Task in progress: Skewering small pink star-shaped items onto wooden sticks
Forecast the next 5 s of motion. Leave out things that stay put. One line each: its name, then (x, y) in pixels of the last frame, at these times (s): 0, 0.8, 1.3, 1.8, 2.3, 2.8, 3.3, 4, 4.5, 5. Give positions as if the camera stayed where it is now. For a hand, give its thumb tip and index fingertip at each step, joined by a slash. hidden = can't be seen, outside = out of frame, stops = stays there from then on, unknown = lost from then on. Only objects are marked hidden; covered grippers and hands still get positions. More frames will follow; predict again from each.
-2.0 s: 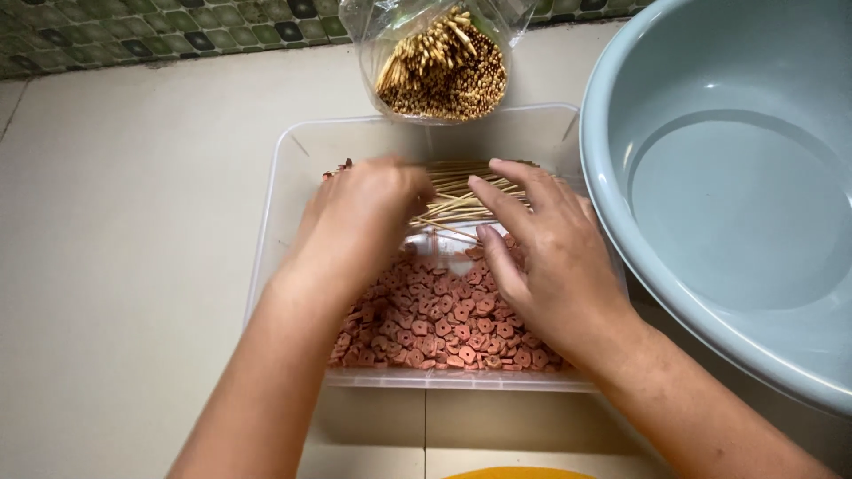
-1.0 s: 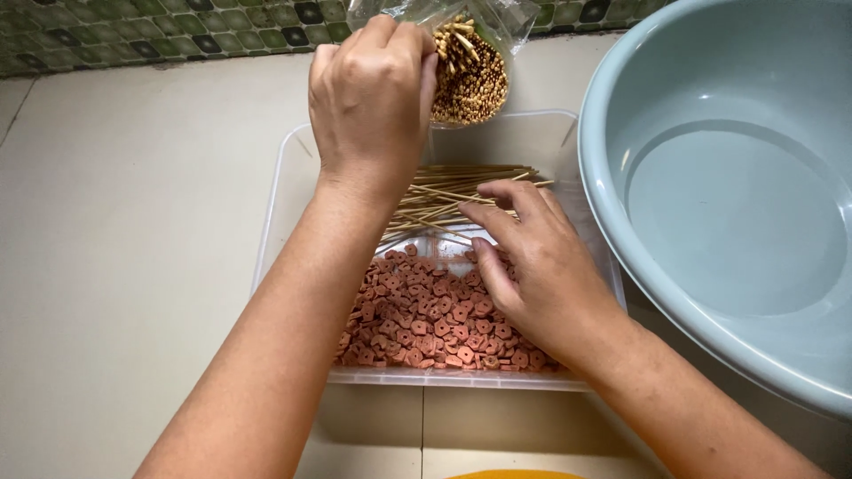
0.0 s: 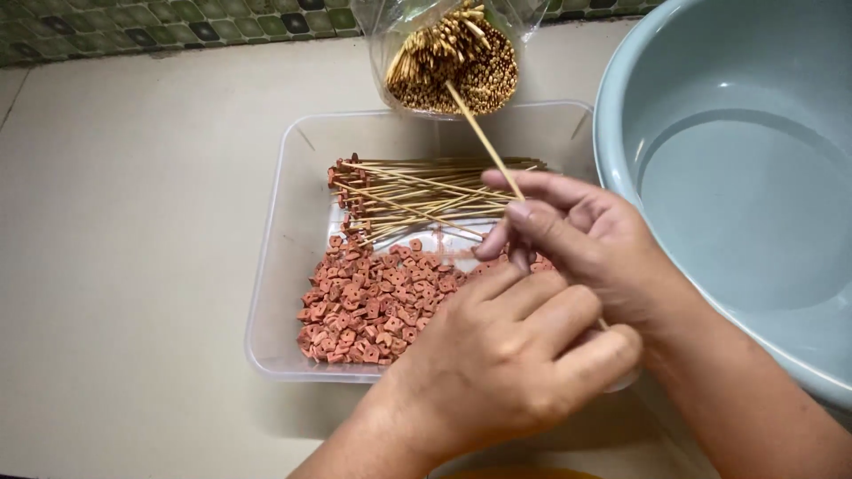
wooden skewer: (520, 198) (499, 187) (489, 197) (478, 193) (496, 175) (469, 202) (461, 203) (434, 230) stops
left hand: (600, 312)/(595, 351) (511, 340)/(505, 321) (514, 342)/(506, 287) (499, 330)/(492, 300) (523, 320)/(515, 283) (494, 298)/(493, 290) (486, 299)/(494, 280) (363, 201)/(378, 193) (347, 188)/(349, 174) (344, 189)/(340, 171)
right hand: (509, 210)/(480, 176) (504, 205)/(477, 191) (495, 212)/(473, 192) (492, 214)/(467, 190) (514, 205)/(489, 183) (486, 219)/(465, 199) (484, 233)/(469, 204) (472, 263)/(434, 221) stops

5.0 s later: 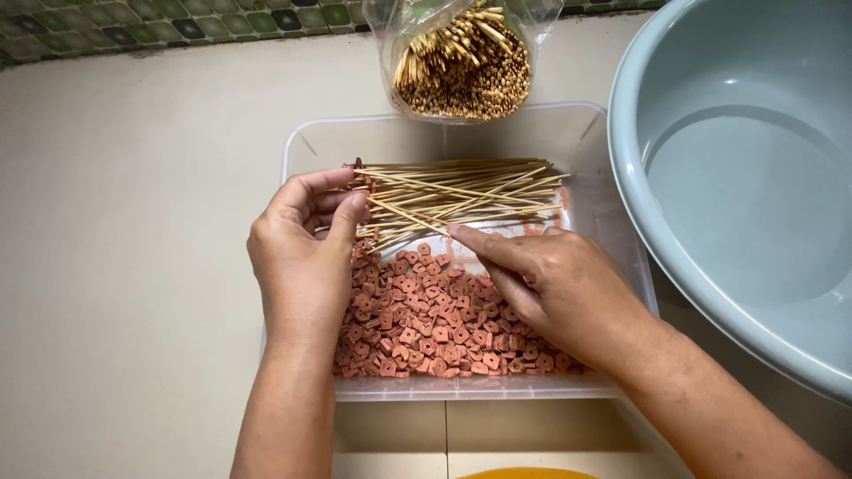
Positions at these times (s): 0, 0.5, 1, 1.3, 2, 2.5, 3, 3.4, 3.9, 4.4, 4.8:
wooden skewer: (447, 234) (449, 233) (452, 229) (453, 230) (456, 171) hidden hidden hidden hidden hidden hidden
small pink star-shaped piece: (362, 193) (371, 192) (387, 194) (391, 201) hidden hidden hidden hidden hidden hidden hidden
left hand: (358, 196)/(353, 177) (366, 198)/(364, 179) (389, 201)/(387, 183) (400, 208)/(392, 189) (344, 199)/(371, 205) (438, 148)/(389, 149) (412, 83)/(416, 81) (436, 63)/(414, 67) (458, 51)/(437, 39) (553, 89)/(536, 119) (608, 340)/(598, 333)
right hand: (495, 267)/(451, 227) (493, 265)/(453, 225) (496, 259)/(459, 220) (495, 262)/(464, 225) (494, 248)/(481, 195) (495, 248)/(480, 208) (496, 254)/(473, 220) (496, 256)/(473, 224) (494, 259)/(474, 226) (524, 227)/(503, 206) (559, 171)/(508, 161)

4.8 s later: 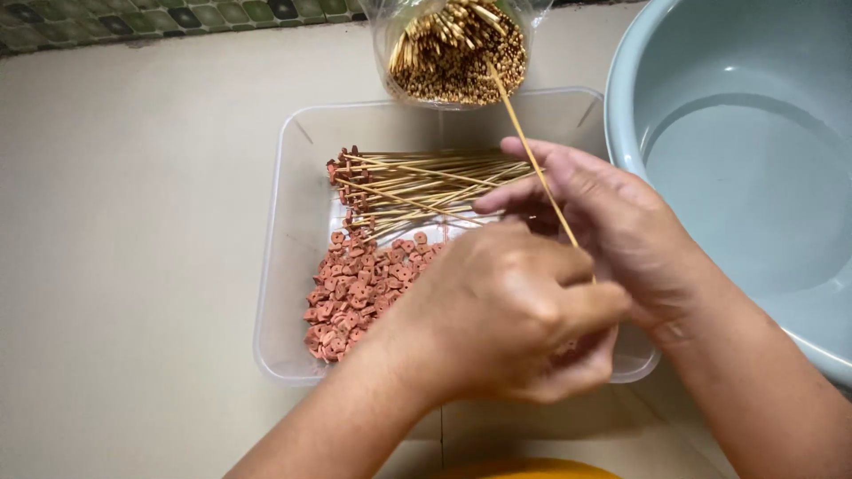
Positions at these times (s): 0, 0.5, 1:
wooden skewer: (541, 176) (496, 186) (482, 188)
left hand: (597, 325)/(587, 318) (526, 316)/(515, 271) (480, 319)/(491, 322)
right hand: (551, 156)/(500, 149) (502, 214)/(472, 184) (500, 220)/(469, 188)

